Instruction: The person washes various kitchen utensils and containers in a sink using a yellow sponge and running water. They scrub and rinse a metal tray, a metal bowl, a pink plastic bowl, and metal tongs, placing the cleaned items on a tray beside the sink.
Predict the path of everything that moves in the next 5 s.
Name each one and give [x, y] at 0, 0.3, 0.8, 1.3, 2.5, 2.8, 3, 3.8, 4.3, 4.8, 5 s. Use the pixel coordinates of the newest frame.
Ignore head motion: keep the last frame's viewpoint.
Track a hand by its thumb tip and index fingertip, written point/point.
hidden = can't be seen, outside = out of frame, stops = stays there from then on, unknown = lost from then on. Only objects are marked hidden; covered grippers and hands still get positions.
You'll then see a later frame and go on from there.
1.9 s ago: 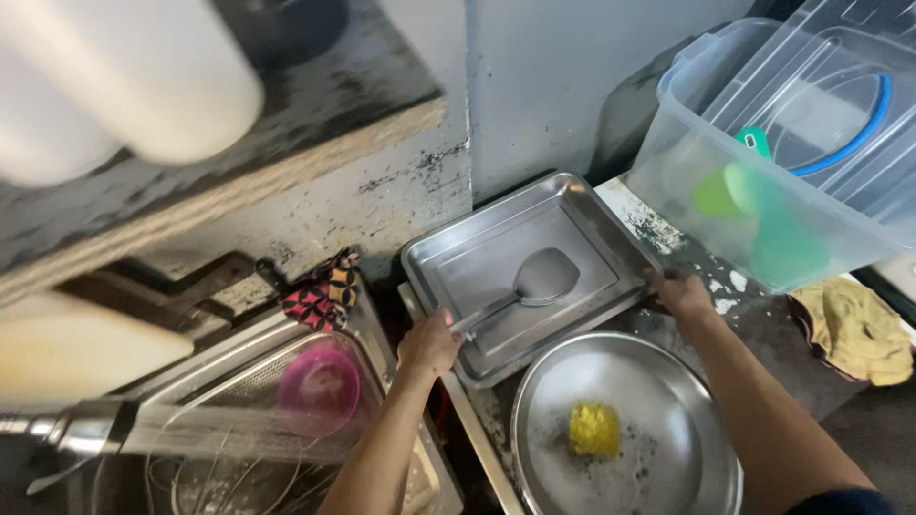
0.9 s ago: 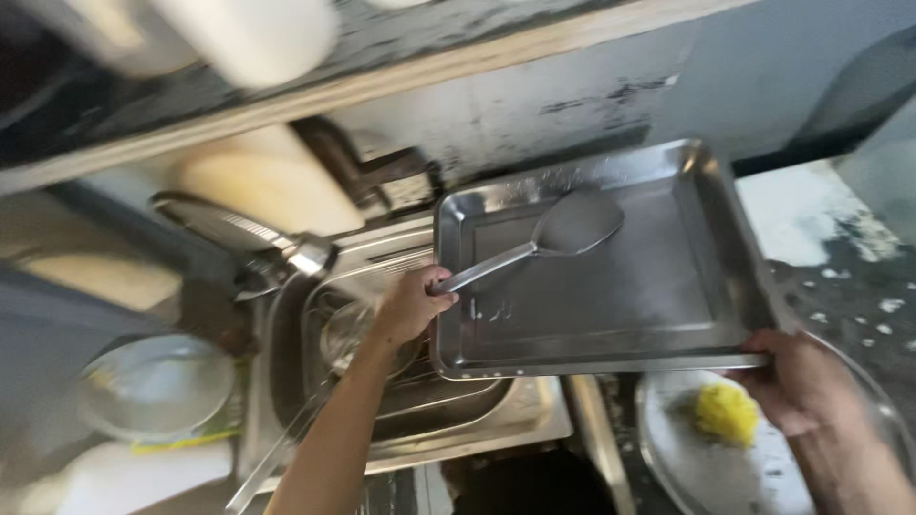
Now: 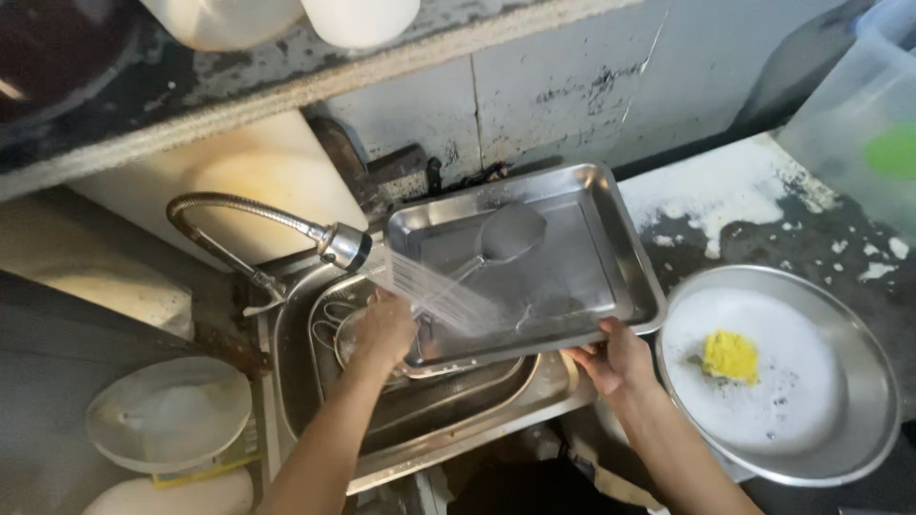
rectangular metal tray: [522, 267] [529, 266] [529, 265] [521, 271] [522, 269] [541, 262] [594, 235] [664, 223] [651, 240] [642, 230] [630, 230]
pair of stacked metal spatulas: [477, 262] [476, 262] [476, 262] [476, 262] [476, 262] [486, 264] [513, 241] [525, 209] [516, 219] [536, 244] [537, 250]
flexible chrome faucet: [258, 209] [258, 209] [252, 243] [288, 184] [246, 194] stops
left hand: [419, 319]/[405, 311] [354, 245]/[364, 239] [331, 280]/[322, 260] [358, 186]/[339, 187] [360, 303]/[327, 278] [426, 331]/[417, 292] [455, 315]/[450, 291] [466, 272]/[466, 262] [472, 274]/[475, 255] [473, 305]/[466, 293] [468, 303]/[463, 300]
right hand: [603, 322]/[589, 317] [606, 317]/[594, 315] [608, 317]/[593, 312] [601, 322]/[590, 318] [602, 320]/[586, 314] [619, 316]/[608, 305] [659, 338]/[652, 316] [683, 380]/[692, 337] [677, 385]/[680, 386] [711, 363]/[693, 344] [710, 350]/[690, 330]

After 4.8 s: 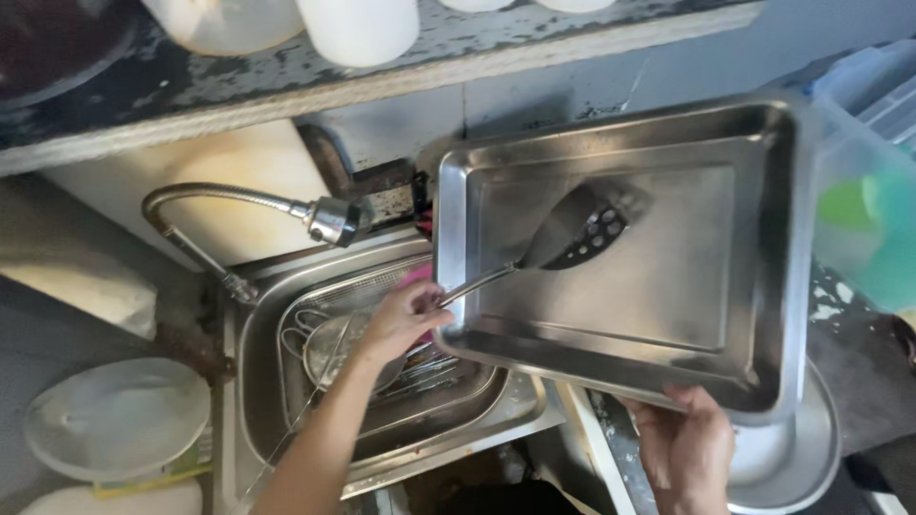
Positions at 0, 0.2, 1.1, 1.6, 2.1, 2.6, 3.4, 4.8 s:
rectangular metal tray: [618, 257] [608, 256] [632, 246] [635, 250] [650, 237] stops
pair of stacked metal spatulas: [518, 265] [518, 271] [610, 252] [626, 257] [630, 251] stops
long-handled mesh strainer: [336, 351] [336, 351] [336, 351] [336, 351] [338, 355] [329, 353] [382, 352] [374, 342]
left hand: [452, 321]/[446, 309] [447, 319]/[442, 315] [559, 290]/[543, 278] [581, 289]/[569, 263] [305, 419]/[303, 380] [297, 417]/[308, 380] [586, 456]/[593, 417] [379, 341]/[368, 311]
right hand: [679, 389]/[663, 370] [678, 376]/[661, 356] [733, 267]/[723, 263] unknown

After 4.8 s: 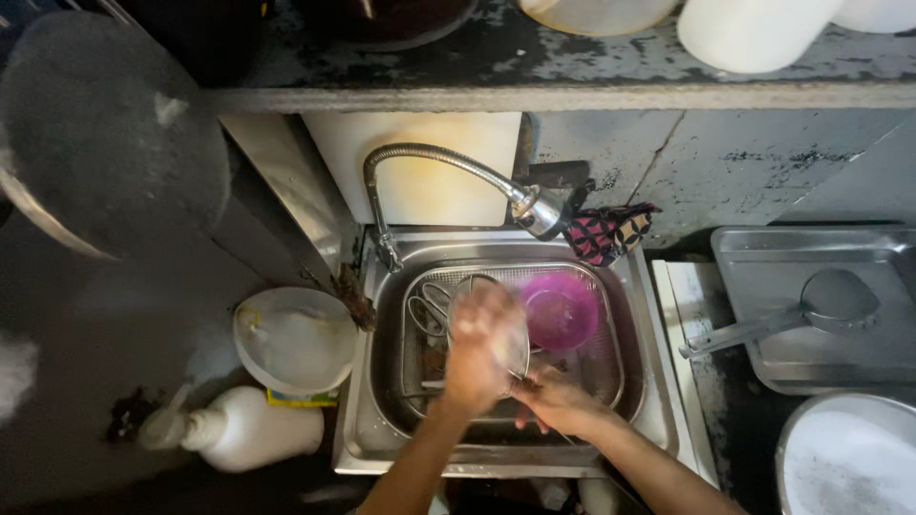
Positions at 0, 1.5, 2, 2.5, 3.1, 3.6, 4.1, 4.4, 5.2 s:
long-handled mesh strainer: [494, 332] [519, 325] [506, 323] [509, 322] [531, 322] [512, 358] [503, 363] [505, 360] [520, 345]
yellow and green sponge: hidden [456, 310] [544, 328] [555, 360] [549, 381] [498, 286] [468, 299] [465, 293] [552, 311]
left hand: [524, 336]/[521, 304] [485, 316]/[468, 301] [540, 331]/[539, 308] [542, 352]/[545, 313] [543, 356]/[541, 325] [527, 311]/[530, 292] [456, 289]/[458, 284] [454, 274]/[450, 279] [552, 332]/[554, 316]
right hand: [505, 382]/[505, 384] [533, 368]/[540, 381] [531, 381]/[535, 389] [531, 383]/[527, 371] [563, 352]/[557, 377] [533, 398]/[534, 407] [534, 408]/[541, 375] [546, 410]/[535, 338] [554, 386]/[557, 396]

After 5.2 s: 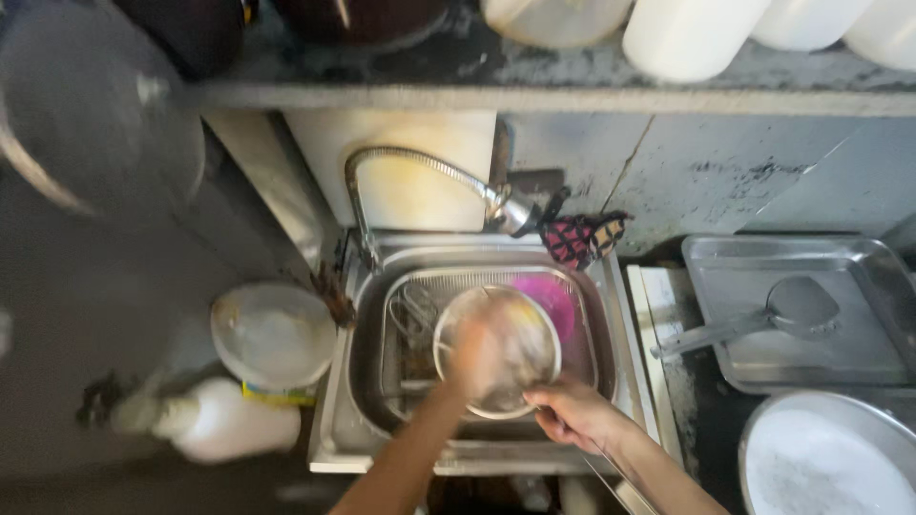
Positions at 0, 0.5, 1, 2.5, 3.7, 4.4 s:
long-handled mesh strainer: [497, 351] [495, 343] [494, 349] [503, 345] [523, 314] [657, 254]
yellow and green sponge: [524, 315] [538, 323] [530, 319] [505, 307] [532, 364] hidden
left hand: [525, 336]/[527, 320] [517, 322]/[520, 305] [517, 319]/[517, 314] [491, 321]/[491, 303] [520, 388]/[517, 382] [531, 377]/[516, 366]
right hand: [527, 390]/[530, 399] [522, 387]/[530, 401] [522, 386]/[526, 394] [521, 386]/[528, 409] [558, 336]/[541, 369] [623, 278]/[613, 283]

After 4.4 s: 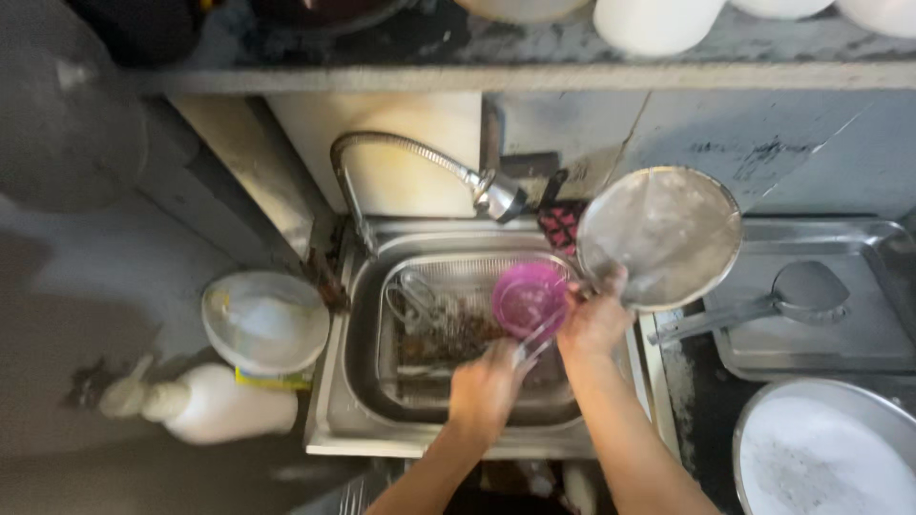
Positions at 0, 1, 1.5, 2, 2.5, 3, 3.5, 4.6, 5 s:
flexible chrome faucet: [415, 147] [415, 147] [415, 147] [419, 152] [409, 192] [415, 184] stops
long-handled mesh strainer: [658, 237] [602, 276] [509, 313] [494, 334] [485, 342] [494, 321] [513, 309] [531, 280] [551, 269]
left hand: [530, 366]/[515, 354] [548, 282]/[544, 273] [484, 287]/[480, 281] [467, 325]/[472, 298] [449, 330]/[456, 312] [437, 315]/[438, 292] [469, 334]/[450, 304] [486, 300]/[478, 284] [515, 297]/[518, 291]
right hand: [623, 263]/[614, 268] [558, 280]/[537, 276] [538, 240]/[545, 214] [497, 212]/[516, 177] [464, 277]/[471, 243] [516, 309]/[511, 313] [537, 303]/[521, 295] [503, 336]/[489, 324] [556, 290]/[558, 282]

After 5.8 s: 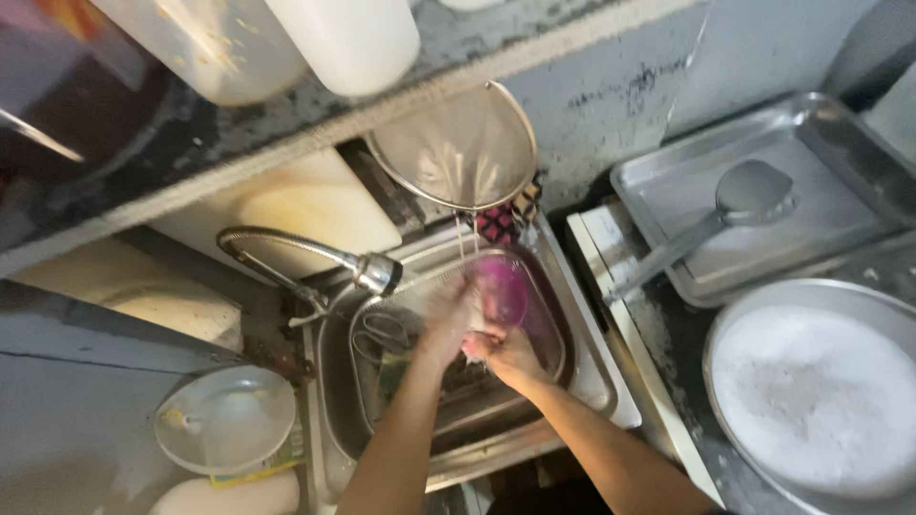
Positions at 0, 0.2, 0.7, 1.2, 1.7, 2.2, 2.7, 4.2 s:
long-handled mesh strainer: [452, 143] [465, 154] [447, 335] [465, 274] [592, 212] [789, 185] [740, 192] [740, 192]
metal tongs: hidden hidden [465, 377] [465, 377] [465, 377] [465, 377] [454, 377] [474, 334]
left hand: [485, 275]/[493, 279] [478, 293]/[481, 286] [329, 411]/[360, 367] [349, 405]/[354, 372] [464, 300]/[461, 277] [643, 257]/[635, 235] [445, 384]/[436, 360] [400, 375]/[369, 347]
right hand: [457, 322]/[449, 317] [452, 352]/[450, 348] [478, 315]/[466, 301] [481, 308]/[468, 310] [628, 293]/[602, 270] [710, 253]/[691, 247] [484, 393]/[477, 383] [506, 369]/[502, 362]

